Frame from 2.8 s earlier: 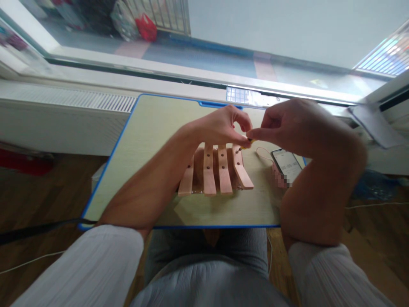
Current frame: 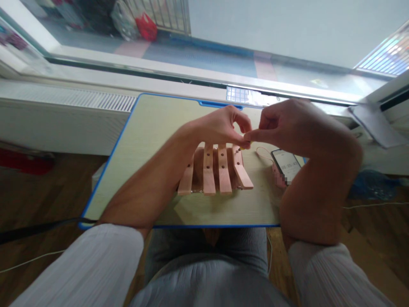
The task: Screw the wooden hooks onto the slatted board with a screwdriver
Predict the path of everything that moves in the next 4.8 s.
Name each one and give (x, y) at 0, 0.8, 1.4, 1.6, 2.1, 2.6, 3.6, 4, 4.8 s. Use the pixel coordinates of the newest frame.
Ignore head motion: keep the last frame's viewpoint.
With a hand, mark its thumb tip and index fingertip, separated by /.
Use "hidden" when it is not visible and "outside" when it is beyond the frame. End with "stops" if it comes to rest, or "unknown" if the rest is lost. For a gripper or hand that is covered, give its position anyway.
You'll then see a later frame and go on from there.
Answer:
yellow and black screwdriver: (247, 143) (247, 144) (252, 137) (249, 141) (251, 138) (251, 139) (247, 139) (252, 134) (252, 135)
right hand: (249, 138)/(261, 137) (249, 138)/(265, 139) (253, 139)/(264, 138) (250, 135)/(265, 138) (253, 142)/(260, 138) (255, 143)/(255, 135) (247, 126)/(262, 140) (249, 142)/(251, 137) (248, 140)/(250, 133)

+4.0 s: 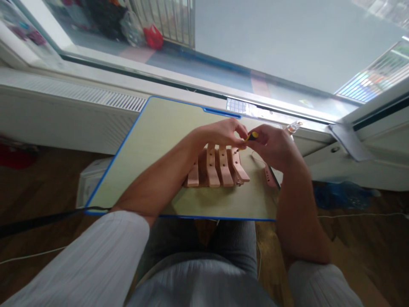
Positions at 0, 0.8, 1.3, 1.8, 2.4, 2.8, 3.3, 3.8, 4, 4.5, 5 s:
yellow and black screwdriver: (250, 137) (249, 138) (252, 139) (258, 140) (256, 172) (259, 169) (261, 160) (267, 164) (269, 163) (274, 161) (259, 149)
small dark screw: hidden hidden hidden hidden hidden (178, 140) (203, 150) (230, 161) (242, 165) stops
left hand: (245, 149)/(247, 148) (246, 149)/(246, 148) (244, 148)/(244, 148) (227, 139)/(233, 131) (184, 150)/(185, 149) (179, 137)/(178, 138) (226, 152)/(229, 151) (239, 164)/(238, 168) (239, 166)/(242, 170) (240, 167)/(239, 167) (240, 167)/(238, 170)
right hand: (247, 143)/(249, 140) (246, 142)/(248, 136) (244, 137)/(261, 144) (251, 135)/(258, 146) (261, 164)/(259, 175) (267, 162)/(261, 173) (267, 153)/(261, 166) (274, 157)/(268, 168) (276, 156)/(269, 168) (272, 154)/(273, 167) (253, 150)/(255, 154)

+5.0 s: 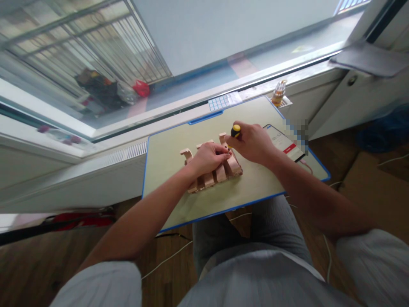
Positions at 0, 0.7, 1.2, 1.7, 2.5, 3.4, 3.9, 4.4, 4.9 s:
yellow and black screwdriver: (235, 133) (229, 135) (229, 133) (224, 134) (227, 136) (229, 142) (227, 141) (223, 140) (220, 137)
left hand: (230, 156)/(232, 159) (230, 157)/(230, 160) (214, 131)/(213, 126) (223, 129)/(226, 127) (231, 130)/(225, 130) (236, 135)/(231, 130) (231, 134)/(227, 132) (222, 134)/(227, 133) (223, 131)/(219, 128)
right hand: (229, 137)/(234, 139) (224, 139)/(229, 142) (222, 138)/(228, 140) (218, 144)/(226, 145) (222, 147)/(227, 148) (222, 148)/(232, 153) (221, 149)/(233, 155) (218, 151)/(228, 152) (215, 147)/(219, 143)

